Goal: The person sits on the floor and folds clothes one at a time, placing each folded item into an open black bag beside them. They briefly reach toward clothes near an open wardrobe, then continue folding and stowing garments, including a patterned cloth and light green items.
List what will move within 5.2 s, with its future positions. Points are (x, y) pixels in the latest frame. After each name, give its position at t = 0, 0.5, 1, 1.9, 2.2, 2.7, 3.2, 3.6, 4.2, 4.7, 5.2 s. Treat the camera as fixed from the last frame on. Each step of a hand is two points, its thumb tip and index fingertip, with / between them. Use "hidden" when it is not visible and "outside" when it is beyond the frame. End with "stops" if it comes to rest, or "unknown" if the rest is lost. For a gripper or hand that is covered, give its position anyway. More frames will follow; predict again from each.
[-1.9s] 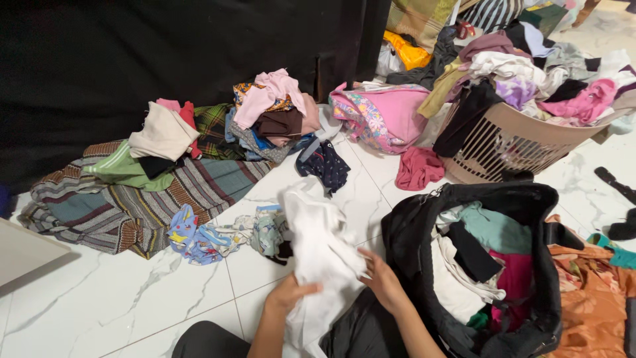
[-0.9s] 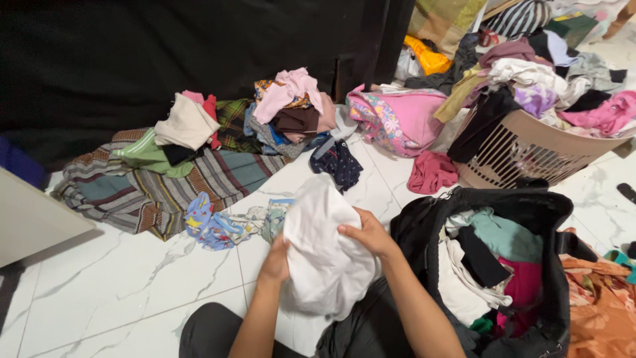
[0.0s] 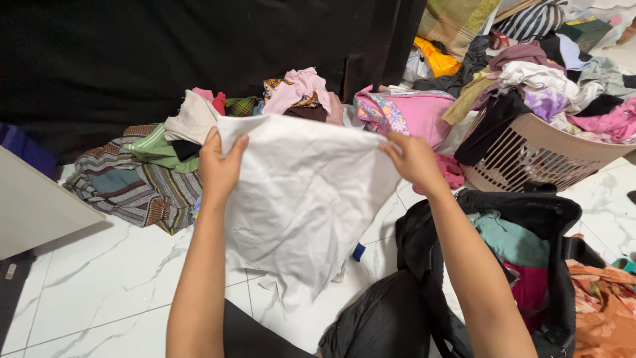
white garment: (303, 199) (322, 188) (328, 291) (312, 192) (308, 235) (312, 234) (310, 232) (295, 222) (272, 252) (111, 323) outside
left hand: (243, 136)/(237, 130) (227, 158)/(234, 147) (263, 252)/(290, 257) (243, 210)/(236, 193) (255, 285)/(257, 279) (256, 237)/(249, 228) (311, 272)/(305, 242) (315, 248)/(309, 229) (250, 258)/(265, 250) (85, 321)/(81, 315) outside
right hand: (381, 148)/(387, 140) (423, 148)/(412, 134) (378, 253)/(370, 249) (384, 189)/(374, 169) (378, 267)/(373, 263) (372, 216)/(372, 207) (337, 257)/(326, 230) (324, 234)/(326, 210) (311, 239)/(292, 236) (263, 268)/(253, 271) (288, 268)/(280, 273)

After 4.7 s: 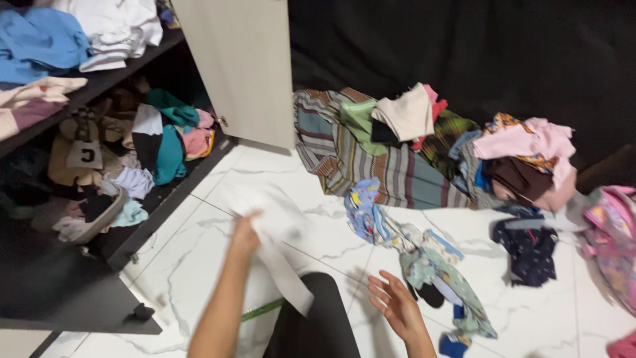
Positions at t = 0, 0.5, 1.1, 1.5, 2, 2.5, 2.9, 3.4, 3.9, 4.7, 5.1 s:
white garment: (270, 224) (143, 90) (143, 90) hidden hidden hidden hidden hidden hidden hidden hidden
light green patterned child's pants with blue cuffs: (442, 283) (442, 283) (442, 283) (454, 296) (495, 298) (547, 317) (585, 351) (564, 322) (589, 353) (496, 351) (490, 320)
left hand: (258, 208)/(256, 201) (216, 142)/(218, 149) (368, 236)/(368, 235) (410, 279)/(407, 271) (484, 273)/(485, 269) (509, 246)/(519, 237) (523, 250)/(518, 253) (558, 235)/(538, 239) (589, 289)/(596, 267) (499, 291)/(512, 280) (469, 285)/(473, 266)
right hand: (395, 280)/(382, 272) (410, 296)/(397, 292) (417, 285)/(418, 276) (414, 284)/(416, 279) (501, 292)/(530, 280) outside outside outside (605, 303)/outside (569, 306)/(543, 293) (535, 331)/(542, 309)

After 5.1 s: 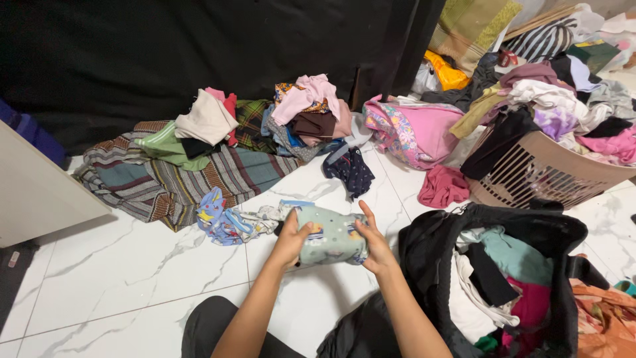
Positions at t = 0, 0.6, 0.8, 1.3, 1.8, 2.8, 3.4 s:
light green patterned child's pants with blue cuffs: (330, 237) (322, 262) (331, 241) (346, 237) (336, 251) (383, 324) (346, 283)
left hand: (311, 222)/(307, 207) (298, 215)/(287, 212) (311, 224)/(282, 196) (321, 224)/(318, 209) (333, 230)/(333, 225) (355, 353)/(376, 332) (324, 266)/(340, 267)
right hand: (360, 221)/(359, 203) (354, 240)/(359, 215) (359, 232)/(362, 211) (378, 228)/(375, 213) (355, 250)/(352, 229) (404, 344)/(403, 341) (385, 275)/(375, 260)

